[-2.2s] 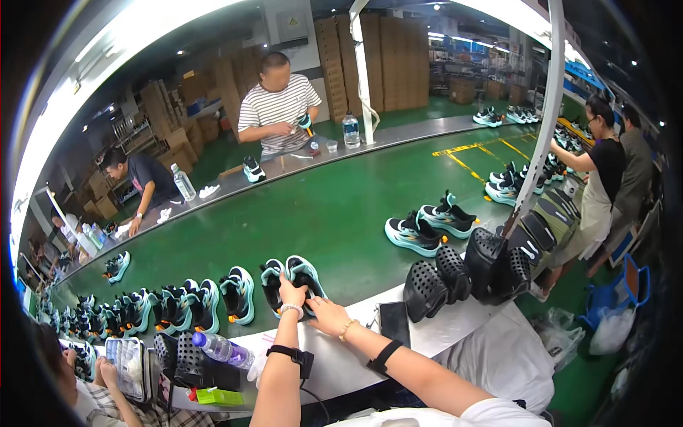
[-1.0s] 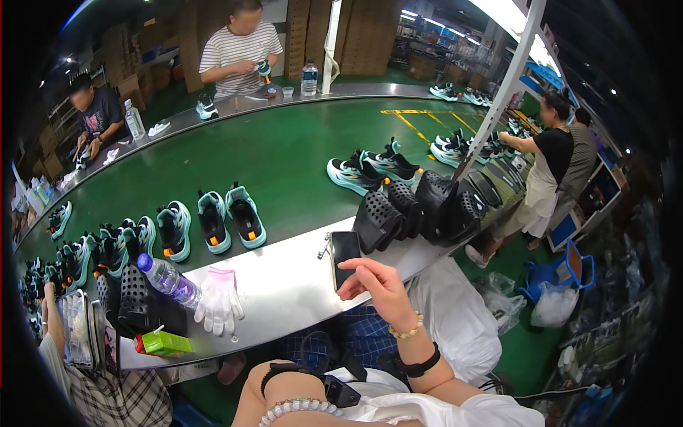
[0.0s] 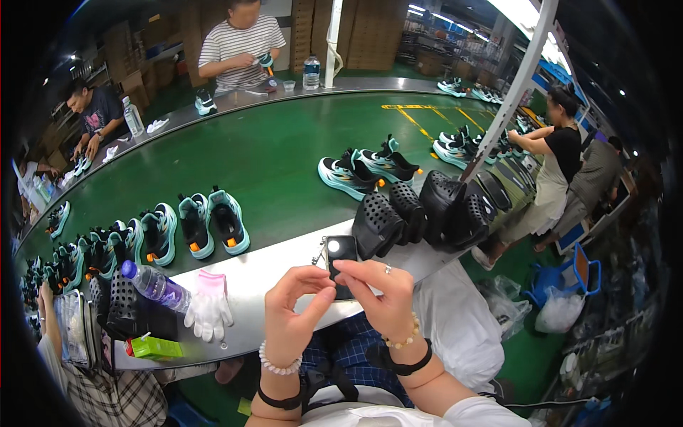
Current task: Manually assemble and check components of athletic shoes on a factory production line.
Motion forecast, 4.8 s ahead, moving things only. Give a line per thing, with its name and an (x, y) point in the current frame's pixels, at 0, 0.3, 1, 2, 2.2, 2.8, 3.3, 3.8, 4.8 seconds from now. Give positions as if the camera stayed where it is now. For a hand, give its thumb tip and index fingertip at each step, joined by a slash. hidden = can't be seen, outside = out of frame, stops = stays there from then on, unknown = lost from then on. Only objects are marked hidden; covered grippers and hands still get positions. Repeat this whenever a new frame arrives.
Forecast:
left hand: (329, 292)/(324, 275) (333, 320)/(328, 303) (321, 317)/(318, 305) (315, 285)/(308, 281) (329, 283)/(323, 275) (335, 280)/(334, 270) (326, 283)/(325, 272) (336, 298)/(330, 284) (306, 303)/(305, 298)
right hand: (345, 277)/(340, 265) (328, 302)/(336, 287) (336, 333)/(306, 296) (325, 296)/(311, 265) (321, 299)/(321, 259) (325, 294)/(329, 254) (319, 299)/(328, 251) (325, 311)/(329, 254) (318, 326)/(311, 275)

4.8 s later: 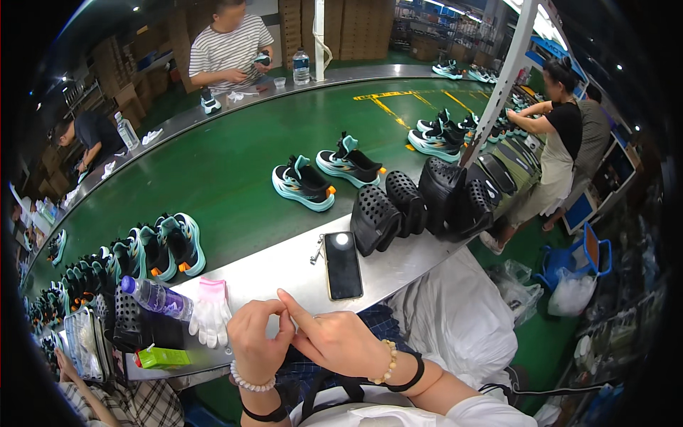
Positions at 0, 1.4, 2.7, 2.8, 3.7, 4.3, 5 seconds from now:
black and turquoise sneaker: (302, 186) (311, 181) (307, 180) (312, 177) (300, 179) (296, 182) (295, 165)
black and turquoise sneaker: (349, 164) (349, 164) (349, 164) (349, 164) (349, 164) (349, 164) (330, 175)
black perforated shoe insert: (375, 212) (360, 179) (299, 197) (303, 200) hidden hidden hidden
black perforated shoe insert: (404, 196) (404, 196) (404, 196) (404, 196) (404, 196) (418, 193) (421, 197)
left hand: (283, 314)/(280, 310) (302, 188)/(290, 173) (297, 183)/(289, 187) (311, 194)/(297, 183) (299, 202)/(288, 190) (300, 197)/(281, 171) (340, 199)/(333, 195)
right hand: (297, 336)/(285, 287) (359, 175)/(389, 178) (296, 195)/(302, 198) (297, 214)/(306, 211) (295, 224)/(301, 212) (424, 201)/(433, 185) (425, 213)/(443, 190)

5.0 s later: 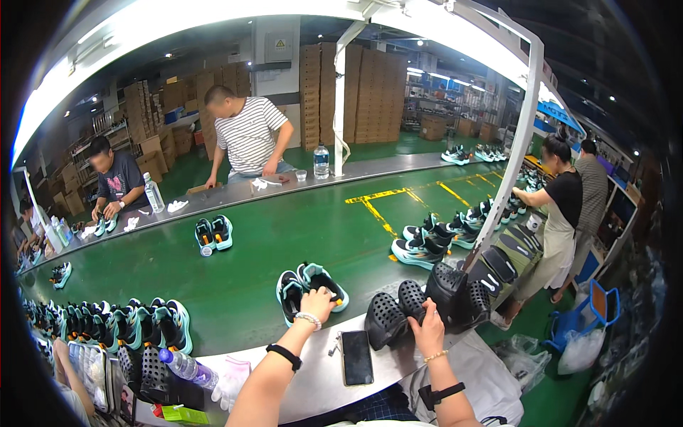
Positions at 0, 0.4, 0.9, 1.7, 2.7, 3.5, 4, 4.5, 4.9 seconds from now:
black and turquoise sneaker: (290, 297) (290, 297) (290, 297) (290, 297) (290, 297) (273, 304) (268, 305) (265, 316) (265, 316)
black and turquoise sneaker: (322, 286) (310, 297) (308, 289) (309, 291) (302, 293) (303, 299) (297, 296) (289, 312) (289, 312)
black perforated shoe insert: (413, 300) (335, 289) (310, 292) hidden hidden hidden hidden hidden hidden
left hand: (333, 305)/(327, 300) (312, 318)/(308, 309) (314, 319)/(310, 309) (291, 314)/(294, 303) (303, 307)/(289, 284) (305, 302)/(289, 292) (305, 313)/(292, 300) (329, 355)/(322, 341) (346, 420)/(331, 406)
right hand: (411, 321)/(428, 300) (339, 302)/(351, 283) (312, 291)/(313, 293) (300, 303)/(306, 297) (301, 328)/(303, 317) (352, 319)/(342, 316) outside outside (340, 402)/(359, 393)

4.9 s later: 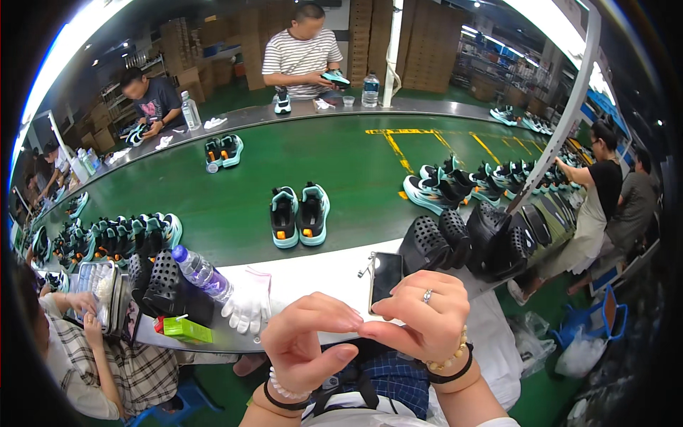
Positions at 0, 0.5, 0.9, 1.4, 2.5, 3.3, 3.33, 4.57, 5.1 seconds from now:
left hand: (358, 349)/(343, 323) (365, 349)/(351, 336) (379, 341)/(365, 330) (383, 334)/(371, 319) (393, 311)/(365, 295) (417, 304)/(400, 287) (419, 299)/(402, 283) (441, 271)/(440, 255) (458, 287)/(461, 273)
right hand: (355, 322)/(383, 312) (358, 333)/(389, 322) (373, 332)/(399, 315) (381, 324)/(396, 323) (477, 272)/(450, 293) (449, 308)/(452, 275) (447, 309)/(450, 273) (478, 339)/(433, 260) (459, 340)/(444, 261)

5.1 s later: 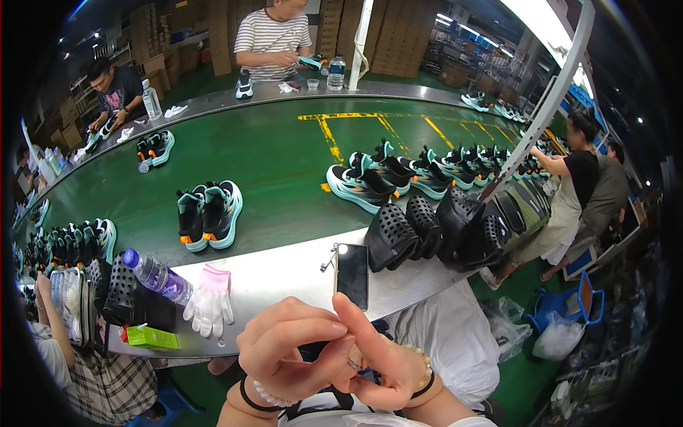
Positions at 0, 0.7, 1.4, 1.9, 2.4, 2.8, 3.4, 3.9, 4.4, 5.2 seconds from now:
left hand: (346, 333)/(337, 324) (360, 330)/(347, 328) (373, 325)/(351, 338) (376, 310)/(349, 325) (380, 304)/(366, 318) (388, 305)/(373, 314) (385, 296)/(390, 285) (392, 289)/(394, 282) (375, 268)/(367, 254) (428, 282)/(425, 273)
right hand: (360, 384)/(338, 292) (354, 352)/(351, 281) (358, 334)/(356, 271) (367, 333)/(360, 267) (376, 328)/(364, 266) (384, 326)/(375, 263) (401, 316)/(393, 259) (395, 306)/(391, 248) (497, 264)/(407, 241) (505, 330)/(448, 257)

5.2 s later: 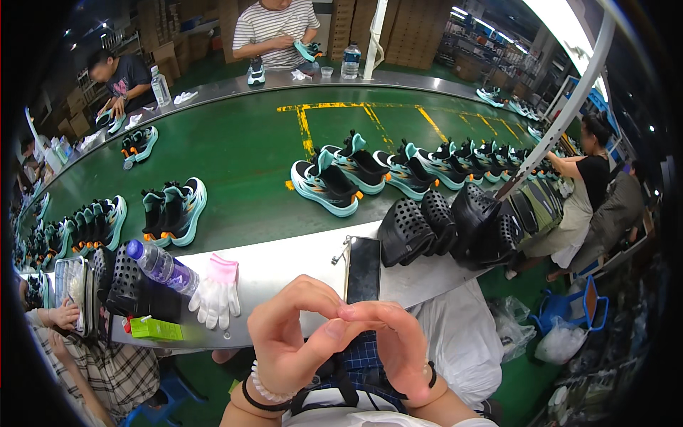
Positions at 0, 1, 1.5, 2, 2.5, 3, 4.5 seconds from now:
left hand: (339, 325)/(335, 313) (360, 317)/(364, 315) (369, 319)/(373, 307) (383, 322)/(388, 312) (396, 330)/(402, 328) (389, 276)/(392, 269) (418, 247)/(426, 242)
right hand: (437, 406)/(367, 299) (395, 403)/(389, 316) (453, 383)/(399, 298) (449, 390)/(412, 307) (426, 400)/(426, 332) (519, 390)/(464, 297) (460, 310)/(452, 241)

